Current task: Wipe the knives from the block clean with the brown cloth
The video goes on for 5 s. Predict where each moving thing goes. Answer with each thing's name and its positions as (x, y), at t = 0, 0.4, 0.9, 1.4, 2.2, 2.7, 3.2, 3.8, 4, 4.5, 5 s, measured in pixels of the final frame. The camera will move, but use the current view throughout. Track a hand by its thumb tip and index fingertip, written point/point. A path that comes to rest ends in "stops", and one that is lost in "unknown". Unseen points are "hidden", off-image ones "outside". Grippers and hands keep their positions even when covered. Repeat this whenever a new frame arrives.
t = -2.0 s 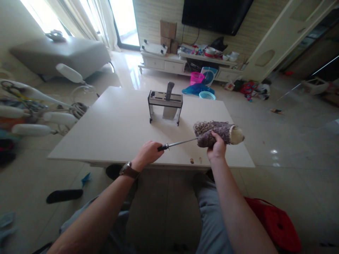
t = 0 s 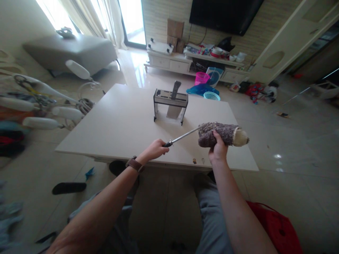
honing steel with black handle: (182, 137) (194, 131) (197, 131) (199, 135) (179, 142) (188, 132) (189, 137) (176, 138) (177, 131) (195, 133) (183, 140)
fuzzy brown cloth: (221, 135) (195, 134) (195, 134) (198, 136) (219, 133) (198, 136) (192, 138) (219, 135) (215, 133) (192, 137) (205, 135)
left hand: (167, 150)/(165, 154) (178, 146)/(175, 151) (178, 148)/(176, 151) (180, 147)/(177, 151) (161, 148)/(160, 152) (171, 145)/(170, 149) (170, 146)/(168, 149) (156, 143)/(154, 146) (160, 141)/(159, 145) (175, 145)/(175, 145) (166, 146)/(166, 149)
right hand: (212, 132)/(220, 129) (191, 134)/(191, 132) (187, 138)/(190, 134) (191, 136)/(195, 132) (212, 132)/(216, 129) (193, 135)/(195, 132) (187, 137)/(190, 133) (221, 131)/(219, 129) (211, 131)/(211, 129) (183, 136)/(188, 132) (197, 133)/(203, 129)

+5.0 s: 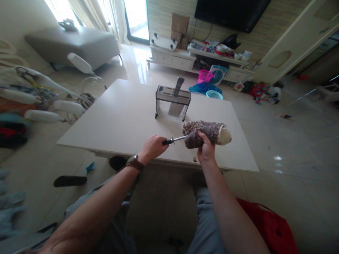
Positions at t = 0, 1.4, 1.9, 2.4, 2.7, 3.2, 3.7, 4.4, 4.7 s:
honing steel with black handle: (184, 138) (194, 132) (183, 141) (185, 132) (194, 129) (193, 133) (179, 141) (195, 134) (197, 135)
fuzzy brown cloth: (206, 133) (193, 134) (211, 132) (199, 133) (191, 134) (197, 133) (218, 132) (192, 135) (195, 137)
left hand: (166, 144)/(166, 146) (177, 153)/(170, 154) (166, 157)/(159, 157) (169, 152)/(163, 152) (175, 151)/(172, 152) (175, 152)/(170, 154) (161, 153)/(156, 155) (176, 145)/(177, 146) (178, 147)/(178, 148)
right hand: (198, 131)/(205, 127) (188, 136)/(191, 132) (205, 131)/(208, 128) unknown

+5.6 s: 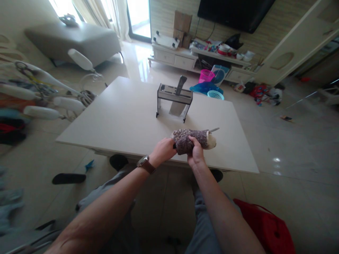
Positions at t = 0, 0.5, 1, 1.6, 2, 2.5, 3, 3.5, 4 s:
honing steel with black handle: (194, 138) (192, 139) (194, 139) (193, 139) (193, 139) (183, 142) (187, 141) (194, 140) (193, 140)
left hand: (176, 148)/(175, 149) (173, 148)/(173, 149) (175, 148)/(175, 150) (174, 148)/(174, 149) (173, 149)/(174, 150) (169, 147)/(167, 150) (171, 147)/(169, 149) (174, 148)/(173, 149) (172, 148)/(172, 149)
right hand: (189, 137)/(190, 134) (187, 137)/(187, 135) (189, 137)/(189, 135) (188, 137)/(188, 135) (188, 137)/(188, 136) (195, 135)/(196, 133) (196, 135)/(195, 133) (190, 137)/(189, 135) (188, 138)/(187, 136)

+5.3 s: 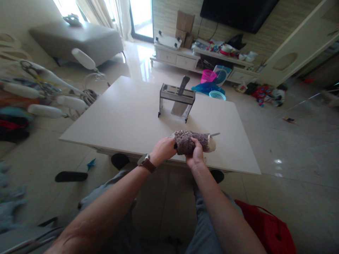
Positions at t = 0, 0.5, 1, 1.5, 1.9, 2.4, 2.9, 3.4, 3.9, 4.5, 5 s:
honing steel with black handle: (195, 140) (195, 141) (195, 141) (195, 141) (195, 141) (195, 141) (195, 141) (194, 141) (186, 144) (189, 132) (196, 140)
fuzzy brown cloth: (193, 142) (193, 141) (193, 141) (193, 142) (193, 142) (193, 142) (193, 142) (192, 141) (210, 140) (218, 137) (194, 141)
left hand: (174, 148)/(174, 148) (175, 148)/(174, 149) (174, 148)/(174, 149) (174, 148)/(174, 149) (174, 148)/(174, 149) (174, 148)/(174, 149) (174, 149)/(174, 149) (174, 148)/(173, 149) (169, 149)/(167, 151) (171, 143)/(169, 146) (176, 148)/(176, 148)
right hand: (190, 138)/(189, 136) (190, 138)/(189, 136) (190, 138)/(189, 136) (190, 138)/(189, 136) (190, 138)/(189, 136) (190, 138)/(189, 136) (190, 138)/(189, 137) (189, 138)/(189, 136) (206, 137)/(206, 134) (216, 132)/(215, 130) (192, 136)/(191, 134)

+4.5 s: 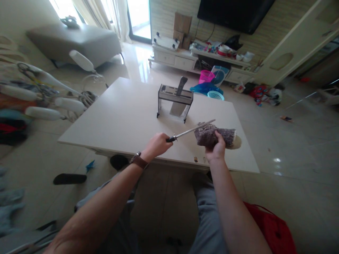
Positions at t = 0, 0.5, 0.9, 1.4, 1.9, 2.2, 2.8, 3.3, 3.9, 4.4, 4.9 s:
honing steel with black handle: (188, 132) (195, 139) (197, 140) (195, 141) (185, 143) (184, 143) (196, 142) stops
fuzzy brown cloth: (216, 136) (193, 141) (194, 140) (193, 142) (204, 139) (212, 139) (197, 140) stops
left hand: (170, 143)/(169, 146) (175, 148)/(175, 148) (176, 148)/(176, 148) (174, 148)/(174, 148) (169, 146)/(167, 149) (166, 146)/(163, 149) (177, 149)/(174, 150) stops
right hand: (214, 132)/(214, 130) (191, 136)/(190, 134) (193, 136)/(192, 134) (192, 137)/(190, 136) (204, 136)/(203, 135) (211, 136)/(209, 134) (196, 137)/(195, 135) (195, 137)/(193, 135) stops

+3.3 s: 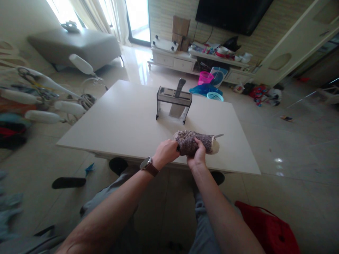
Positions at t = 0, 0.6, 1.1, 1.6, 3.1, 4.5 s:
honing steel with black handle: (198, 143) (198, 143) (197, 143) (197, 144) (189, 144) (195, 144)

